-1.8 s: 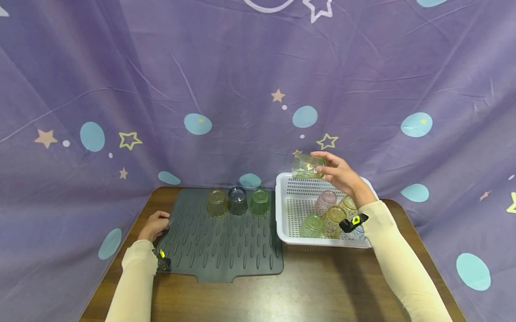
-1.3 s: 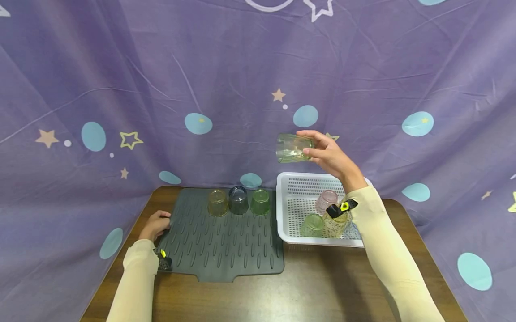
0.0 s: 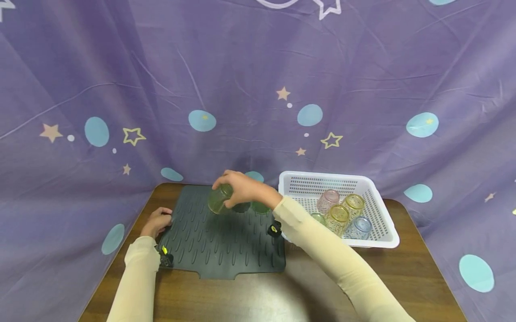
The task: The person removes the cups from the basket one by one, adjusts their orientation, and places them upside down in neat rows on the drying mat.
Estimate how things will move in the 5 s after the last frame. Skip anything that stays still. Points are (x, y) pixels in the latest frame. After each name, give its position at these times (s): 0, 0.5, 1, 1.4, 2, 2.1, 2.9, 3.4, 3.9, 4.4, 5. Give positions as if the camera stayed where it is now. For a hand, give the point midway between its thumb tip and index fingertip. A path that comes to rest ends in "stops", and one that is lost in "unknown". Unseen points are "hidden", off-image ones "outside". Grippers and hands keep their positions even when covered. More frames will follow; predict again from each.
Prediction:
green glass cup: (219, 199) (215, 215) (213, 222) (212, 223) (217, 222) stops
right hand: (213, 197) (207, 213) (203, 221) (204, 223) (200, 216) (201, 213) (288, 176) (304, 195) (299, 212) (301, 226) (303, 223)

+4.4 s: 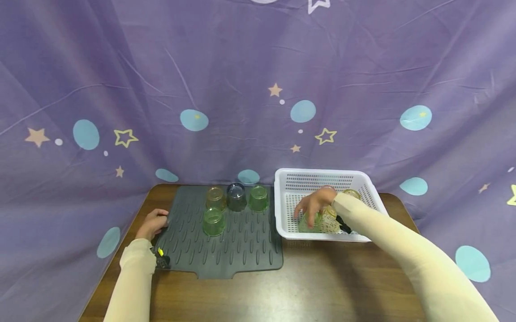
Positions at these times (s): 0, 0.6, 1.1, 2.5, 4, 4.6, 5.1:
green glass cup: (310, 221) (306, 219) (301, 211) (286, 161) (234, 206) (235, 216) (234, 218)
right hand: (297, 223) (300, 220) (295, 210) (278, 163) (223, 199) (222, 209) (221, 213)

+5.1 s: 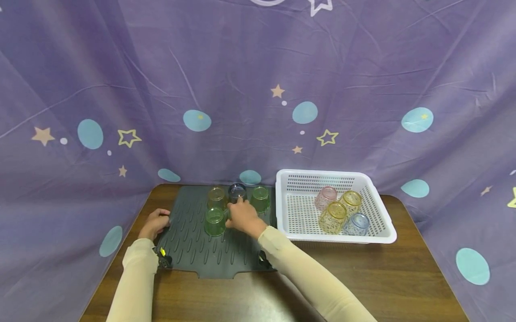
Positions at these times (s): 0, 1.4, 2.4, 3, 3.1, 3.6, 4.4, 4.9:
pink glass cup: (326, 198) (326, 198) (326, 198) (326, 198) (326, 198) (322, 201) (314, 202) (314, 201)
right hand: (223, 214) (228, 199) (303, 173) (308, 181) (309, 183) (307, 189) (308, 199) (307, 199)

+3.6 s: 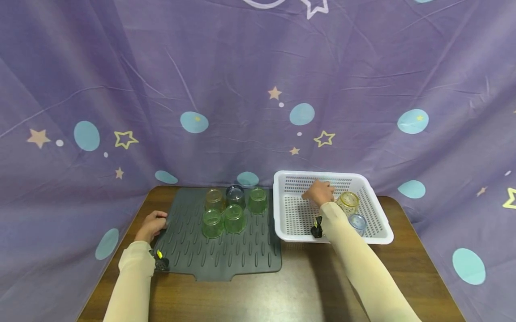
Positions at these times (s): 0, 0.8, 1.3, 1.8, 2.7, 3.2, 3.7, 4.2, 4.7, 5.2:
pink glass cup: (319, 202) (312, 203) (312, 202) (309, 196) (288, 166) (260, 186) (253, 206) (253, 215) stops
right hand: (304, 190) (305, 200) (305, 200) (299, 190) (277, 166) (253, 184) (242, 208) (240, 215) stops

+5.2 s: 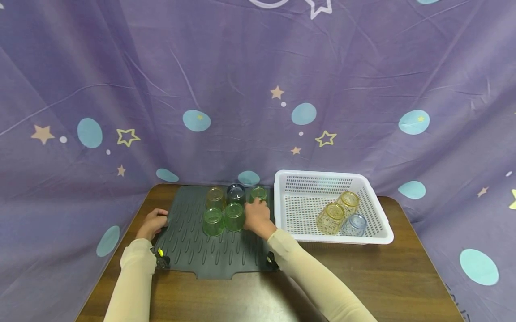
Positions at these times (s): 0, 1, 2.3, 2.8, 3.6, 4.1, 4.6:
yellow glass cup: (331, 218) (331, 218) (331, 218) (328, 220) (322, 217) (312, 199) (302, 178)
right hand: (241, 216) (252, 193) (314, 217) (321, 221) (315, 219) (303, 200) (294, 179)

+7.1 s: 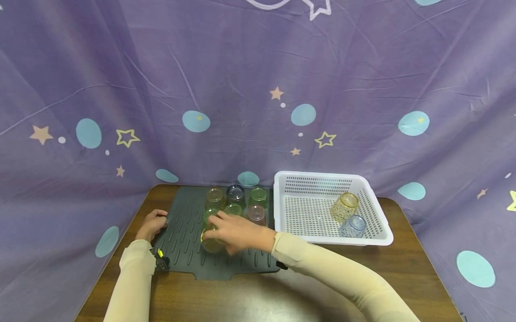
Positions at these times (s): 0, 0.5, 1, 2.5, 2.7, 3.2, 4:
right hand: (209, 242) (208, 249) (205, 252) (214, 210) (235, 190) (300, 168) (330, 183)

